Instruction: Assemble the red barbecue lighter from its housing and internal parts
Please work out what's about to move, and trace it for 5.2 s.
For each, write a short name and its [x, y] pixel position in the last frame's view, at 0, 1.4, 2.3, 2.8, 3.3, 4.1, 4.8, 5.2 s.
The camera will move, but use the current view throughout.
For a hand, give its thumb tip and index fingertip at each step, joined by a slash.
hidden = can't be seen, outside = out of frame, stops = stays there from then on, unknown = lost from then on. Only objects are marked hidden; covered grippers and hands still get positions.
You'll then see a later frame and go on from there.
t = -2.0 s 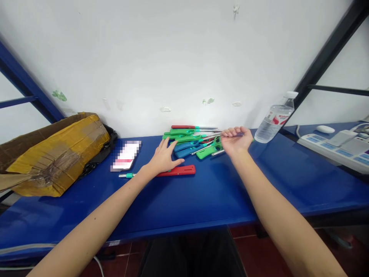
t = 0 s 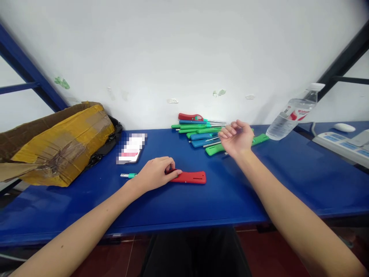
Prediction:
red barbecue lighter: [175, 177] [177, 152] [166, 165] stops
small purple-handled screwdriver: [224, 136] [191, 165] [195, 145] [197, 142] [208, 138] stops
left hand: [180, 172]/[172, 172] [185, 154]/[176, 150] [185, 150]/[185, 147] [180, 147]/[180, 147] [188, 157]/[190, 159] [190, 160]/[193, 162] [189, 166]/[193, 161] [190, 167]/[189, 157]
right hand: [235, 119]/[236, 129] [178, 184]/[177, 182] [185, 147]/[186, 150] [189, 144]/[182, 144] [198, 138]/[193, 138] [200, 138]/[194, 138] [201, 137]/[196, 138] [206, 129]/[200, 131]

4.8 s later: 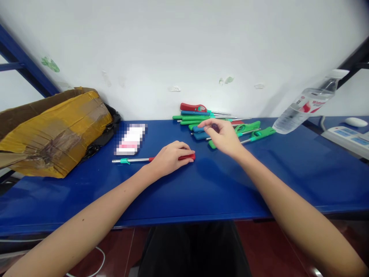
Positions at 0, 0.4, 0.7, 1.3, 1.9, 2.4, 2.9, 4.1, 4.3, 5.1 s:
small purple-handled screwdriver: [215, 128] [216, 130] [210, 136] [203, 137] [203, 137] [201, 135] [193, 133] [200, 131] stops
right hand: [205, 129]/[199, 129] [211, 120]/[205, 122] [219, 109]/[215, 125] [207, 119]/[206, 131] [207, 121]/[206, 131] [207, 110]/[203, 130] [192, 115]/[185, 118] [205, 105]/[196, 118] [195, 115]/[196, 121] [198, 109]/[194, 120]

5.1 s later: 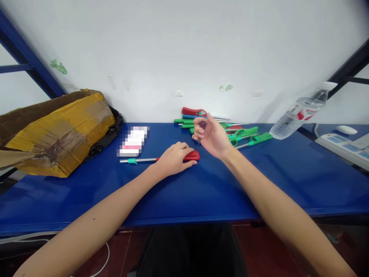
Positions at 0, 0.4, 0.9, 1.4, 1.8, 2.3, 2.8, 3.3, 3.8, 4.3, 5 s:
red barbecue lighter: [174, 158] [175, 158] [182, 158] [184, 158] [182, 159] [182, 158] [182, 157] [182, 158] [182, 159] [182, 162] [182, 165]
small purple-handled screwdriver: [201, 132] [200, 137] [210, 135] [218, 136] [220, 137] [215, 137] [219, 134] [219, 134] [213, 139] stops
left hand: [195, 163]/[194, 152] [184, 161]/[186, 155] [192, 161]/[192, 152] [190, 163]/[190, 153] [190, 162]/[189, 152] [189, 162]/[190, 152] [189, 162]/[190, 153] [189, 162]/[190, 153] [189, 163]/[189, 153] [188, 165]/[189, 154] [188, 167]/[188, 156]
right hand: [202, 114]/[197, 124] [200, 124]/[196, 128] [212, 114]/[206, 123] [224, 114]/[214, 124] [224, 119]/[221, 125] [220, 123]/[215, 127] [224, 117]/[214, 124] [225, 114]/[216, 125] [216, 126]/[211, 132] [220, 125]/[216, 132] [212, 116]/[210, 125]

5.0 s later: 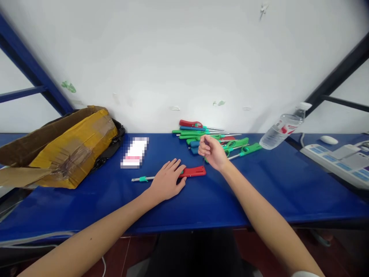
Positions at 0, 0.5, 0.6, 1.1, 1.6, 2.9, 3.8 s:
red barbecue lighter: [180, 174] [178, 176] [179, 175] [182, 170] [184, 167] [182, 168] [180, 168]
right hand: [204, 134]/[203, 141] [211, 135]/[208, 143] [212, 135]/[206, 143] [210, 144]/[208, 145] [213, 141]/[209, 145] [209, 137]/[208, 147] [210, 135]/[204, 145]

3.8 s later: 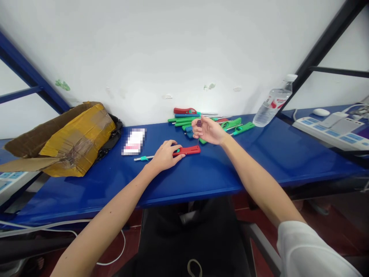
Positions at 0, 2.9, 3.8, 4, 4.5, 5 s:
left hand: [184, 155]/[183, 149] [142, 147]/[113, 52] [185, 148]/[185, 144] stops

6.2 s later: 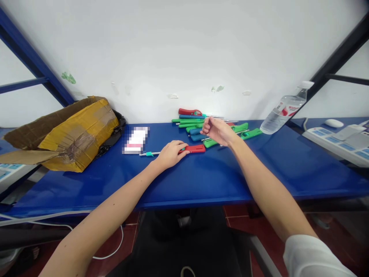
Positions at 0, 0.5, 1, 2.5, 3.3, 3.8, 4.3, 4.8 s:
red barbecue lighter: [182, 151] [183, 151] [183, 151] [172, 139] [176, 144] [172, 128] [195, 139] [188, 148]
small purple-handled screwdriver: [206, 129] [205, 130] [205, 130] [214, 133] [206, 150] hidden hidden hidden
left hand: [188, 151]/[189, 147] [188, 152]/[189, 147] [188, 151]/[189, 147] [176, 140]/[178, 139] [182, 147]/[179, 138] [176, 138]/[178, 127] [176, 137]/[179, 140] [175, 132]/[178, 135]
right hand: [210, 116]/[206, 124] [204, 118]/[201, 124] [208, 121]/[202, 125] [221, 117]/[210, 127] [207, 140]/[209, 119] [186, 137]/[181, 128] [194, 142]/[187, 141] [186, 149]/[182, 154]

